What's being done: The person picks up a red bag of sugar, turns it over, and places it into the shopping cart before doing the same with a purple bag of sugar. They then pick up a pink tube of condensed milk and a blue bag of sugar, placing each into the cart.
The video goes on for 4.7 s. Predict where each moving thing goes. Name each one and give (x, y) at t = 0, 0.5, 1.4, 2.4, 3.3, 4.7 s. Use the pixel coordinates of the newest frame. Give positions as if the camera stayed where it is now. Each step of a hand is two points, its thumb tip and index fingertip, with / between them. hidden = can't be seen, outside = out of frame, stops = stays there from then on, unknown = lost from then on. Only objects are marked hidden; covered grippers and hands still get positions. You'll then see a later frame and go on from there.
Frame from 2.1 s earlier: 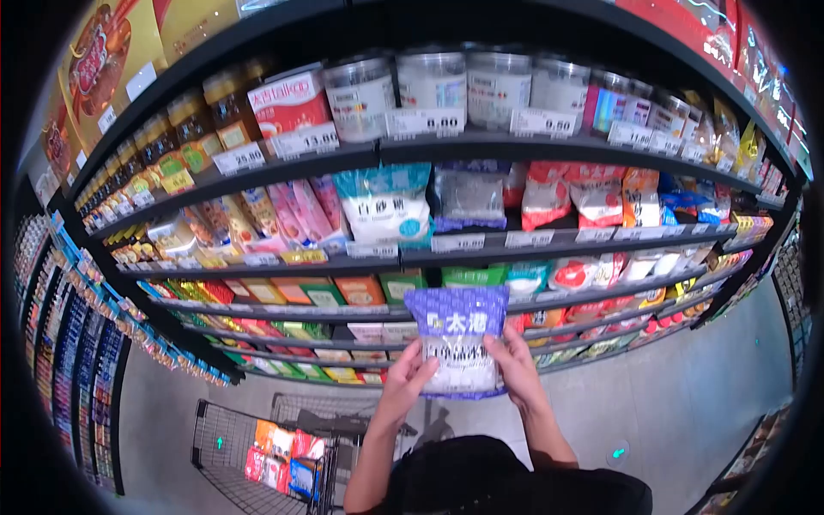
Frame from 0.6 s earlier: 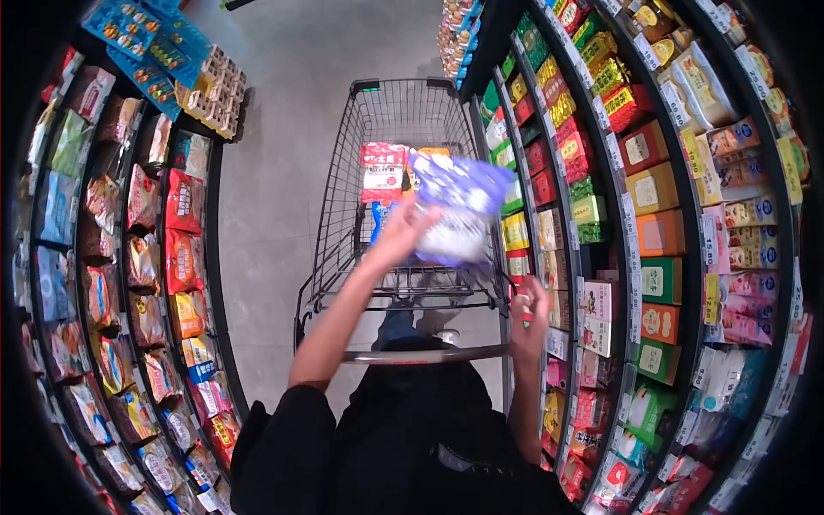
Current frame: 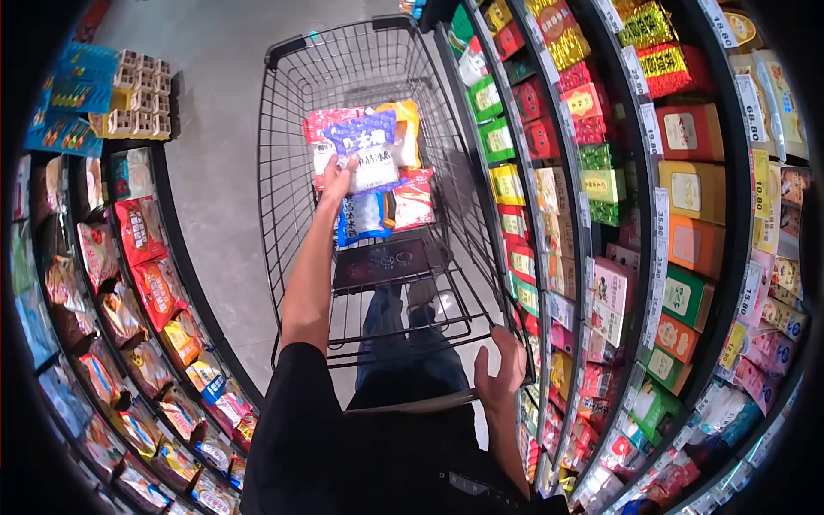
purple bag of sugar: (363, 152) (403, 198) (409, 188) (402, 136) stops
black wire shopping cart: (380, 212) (377, 208) (380, 184) (367, 149) (374, 98) (367, 95)
left hand: (358, 156)/(351, 151) (399, 198)/(393, 195) (415, 207)/(386, 191) (395, 187)/(390, 168) unknown
right hand: (486, 350)/(496, 336) (492, 337)/(499, 323) (494, 333)/(499, 324) (465, 289)/(478, 299) (470, 233)/(475, 240) (573, 371)/(572, 362)

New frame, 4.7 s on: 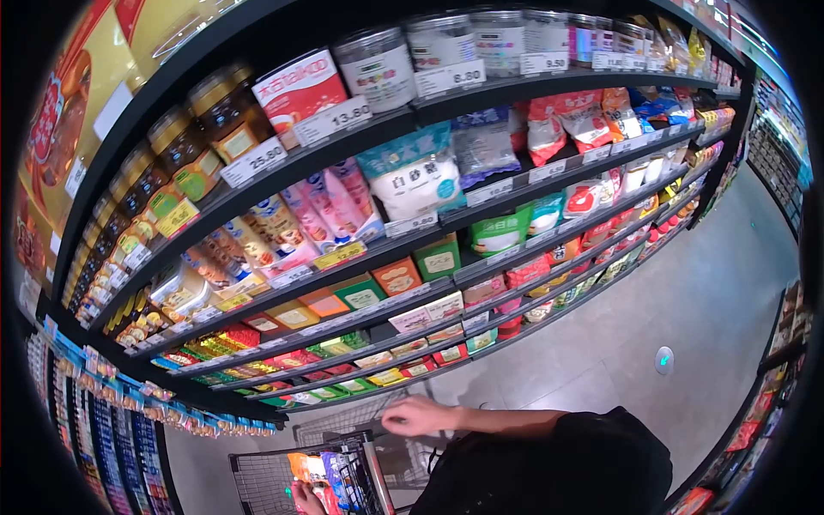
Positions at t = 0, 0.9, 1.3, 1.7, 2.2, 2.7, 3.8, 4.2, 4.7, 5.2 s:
black wire shopping cart: (309, 483) (319, 481) (330, 471) (334, 469) (337, 466) (341, 462) (322, 489) (322, 490) (314, 497) (314, 497)
left hand: (308, 483)/(303, 480) (380, 448)/(354, 435) (381, 447)/(354, 434) (383, 448)/(355, 435) (388, 448)/(357, 438) (387, 442)/(359, 435) (373, 448)/(351, 447) (374, 444)/(349, 443) (411, 263)/(388, 238) (405, 202)/(375, 184)
right hand: (390, 427)/(389, 424) (459, 325)/(455, 319) (470, 202)/(476, 172) (454, 198)/(459, 169) (458, 198)/(460, 167) (474, 312)/(471, 291) (484, 326)/(479, 317) (478, 190)/(483, 164) (438, 178)/(444, 164) (442, 166)/(448, 166)

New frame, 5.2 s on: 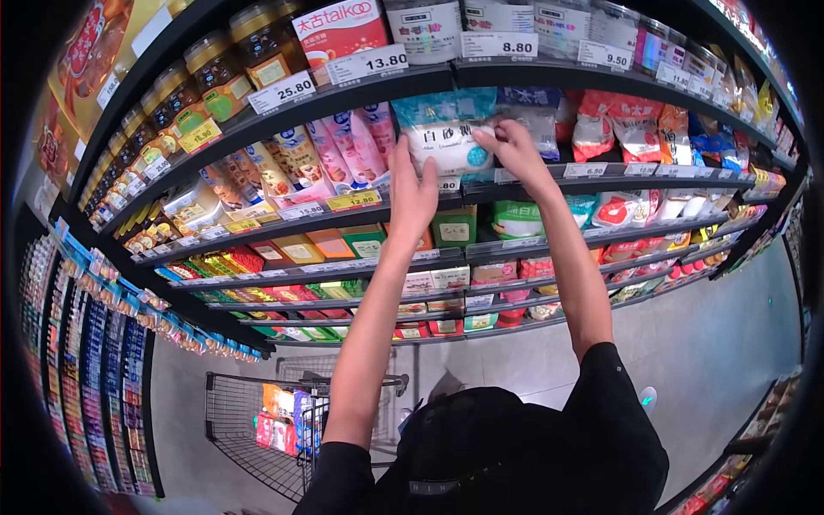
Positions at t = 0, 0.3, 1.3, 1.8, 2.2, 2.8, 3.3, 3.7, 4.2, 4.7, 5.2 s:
left hand: (429, 161)/(403, 137) (426, 158)/(399, 138) (425, 162)/(400, 139) (428, 161)/(402, 134) (430, 162)/(405, 137) (424, 160)/(403, 134) (420, 198)/(397, 167) (371, 347)/(361, 331) (337, 403)/(326, 396) (339, 402)/(326, 394) (403, 264)/(387, 235)

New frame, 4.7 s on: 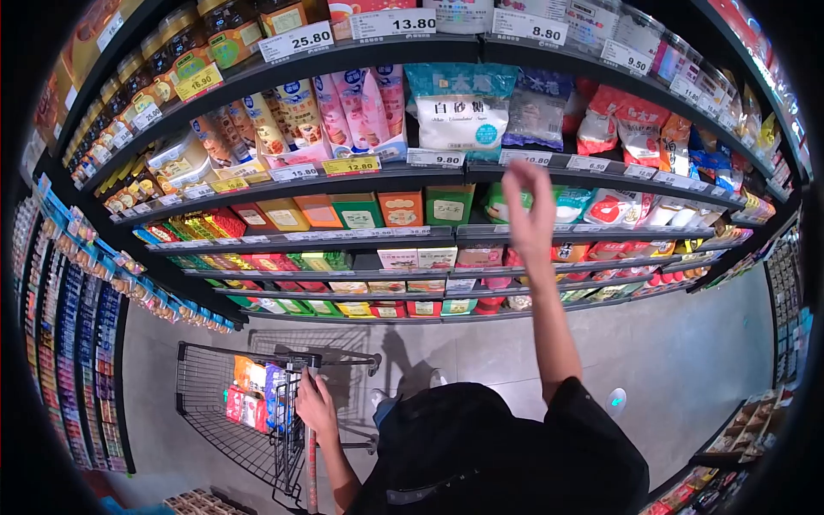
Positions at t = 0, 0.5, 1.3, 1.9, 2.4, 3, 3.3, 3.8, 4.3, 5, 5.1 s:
teal and white bag of sugar: (461, 109) (461, 109) (461, 109) (461, 109) (461, 109) (459, 108) (459, 109) (457, 107) (491, 109) (417, 274) (403, 299)
black wire shopping cart: (251, 412) (238, 413) (262, 399) (257, 413) (250, 414) stops
left hand: (317, 379)/(303, 370) (404, 234)/(389, 202) (304, 415)/(295, 417) (301, 417)/(302, 422) (297, 416)/(305, 425) (293, 362)/(289, 361) (336, 312)/(330, 300) (415, 247)/(414, 226) (443, 156)/(429, 133) (401, 299)/(399, 278) (386, 320)/(388, 304)
right hand: (503, 182)/(511, 167) (503, 123)/(505, 115) (491, 282)/(490, 265) (471, 297)/(467, 286) (502, 119)/(509, 114) (495, 121)/(498, 117) (494, 116)/(494, 118) (494, 107)/(488, 113) (530, 95)/(520, 94) (457, 257)/(446, 259) (439, 280)/(429, 282)

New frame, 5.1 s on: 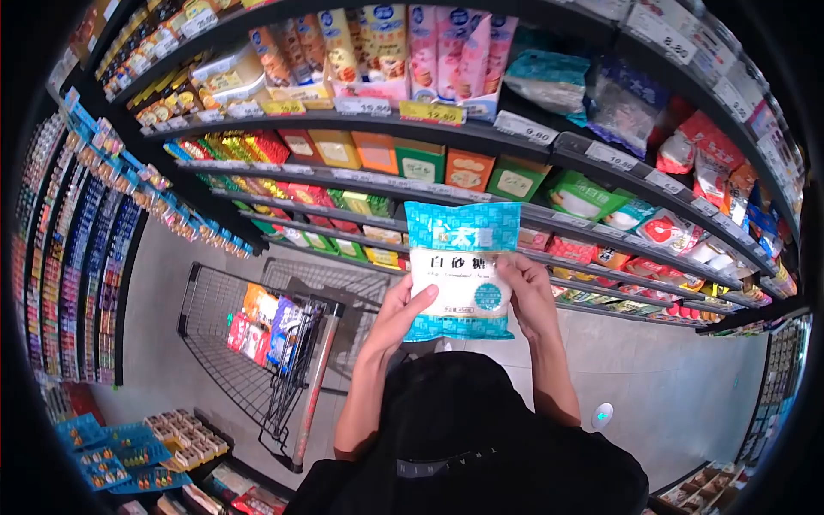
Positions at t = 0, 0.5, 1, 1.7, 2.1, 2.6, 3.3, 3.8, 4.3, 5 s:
teal and white bag of sugar: (461, 270) (401, 290) (284, 307) (230, 324) (198, 334) (187, 328) (217, 341) (239, 299) (238, 296) (226, 284)
black wire shopping cart: (260, 348) (260, 348) (260, 348) (260, 348) (243, 340) (238, 336) (229, 331) (233, 326) (222, 318) (186, 297)
left hand: (438, 289)/(441, 272) (384, 317)/(390, 297) (288, 337)/(288, 313) (241, 348)/(234, 329) (210, 349)/(203, 346) (193, 333)/(190, 334) (228, 346)/(226, 347) (246, 302)/(244, 302) (258, 307)/(243, 315) (239, 327)/(248, 333)
right hand: (504, 260)/(491, 259) (440, 273)/(434, 270) (325, 280)/(321, 287) (256, 291)/(258, 303) (282, 324)/(277, 317) (288, 323)/(283, 321) (281, 318)/(278, 317) (289, 319)/(287, 318) (283, 319)/(280, 319) (239, 302)/(249, 303)

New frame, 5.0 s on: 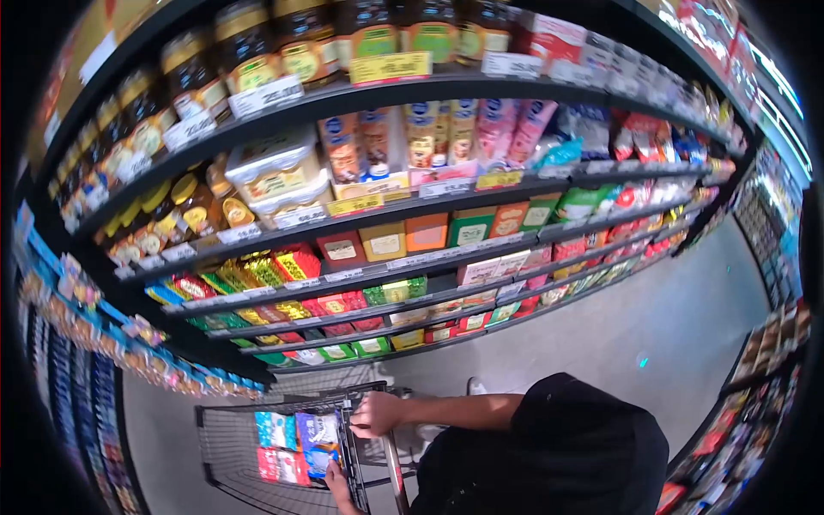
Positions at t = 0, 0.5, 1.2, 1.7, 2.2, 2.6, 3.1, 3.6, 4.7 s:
teal and white bag of sugar: (556, 154) (556, 154) (556, 154) (563, 144) (548, 138) (535, 129) (542, 126) (553, 125) (553, 125)
black wire shopping cart: (296, 453) (297, 450) (377, 406) (377, 406) (377, 406) (377, 406) (377, 406) (377, 406) (290, 431)
left hand: (332, 462)/(341, 463) (313, 467)/(305, 463) (428, 340)/(418, 329) (566, 168)/(575, 137) (575, 165)/(584, 142) (568, 205)/(575, 185) (563, 230)/(567, 209) (524, 274)/(523, 256) (380, 416)/(360, 402)
right hand: (354, 428)/(368, 424) (411, 370)/(409, 364) (590, 162)/(584, 136) (581, 153)/(580, 146) (564, 106)/(563, 98) (556, 111)/(557, 98) (560, 113)/(566, 105) (539, 270)/(529, 267) (367, 408)/(355, 394)

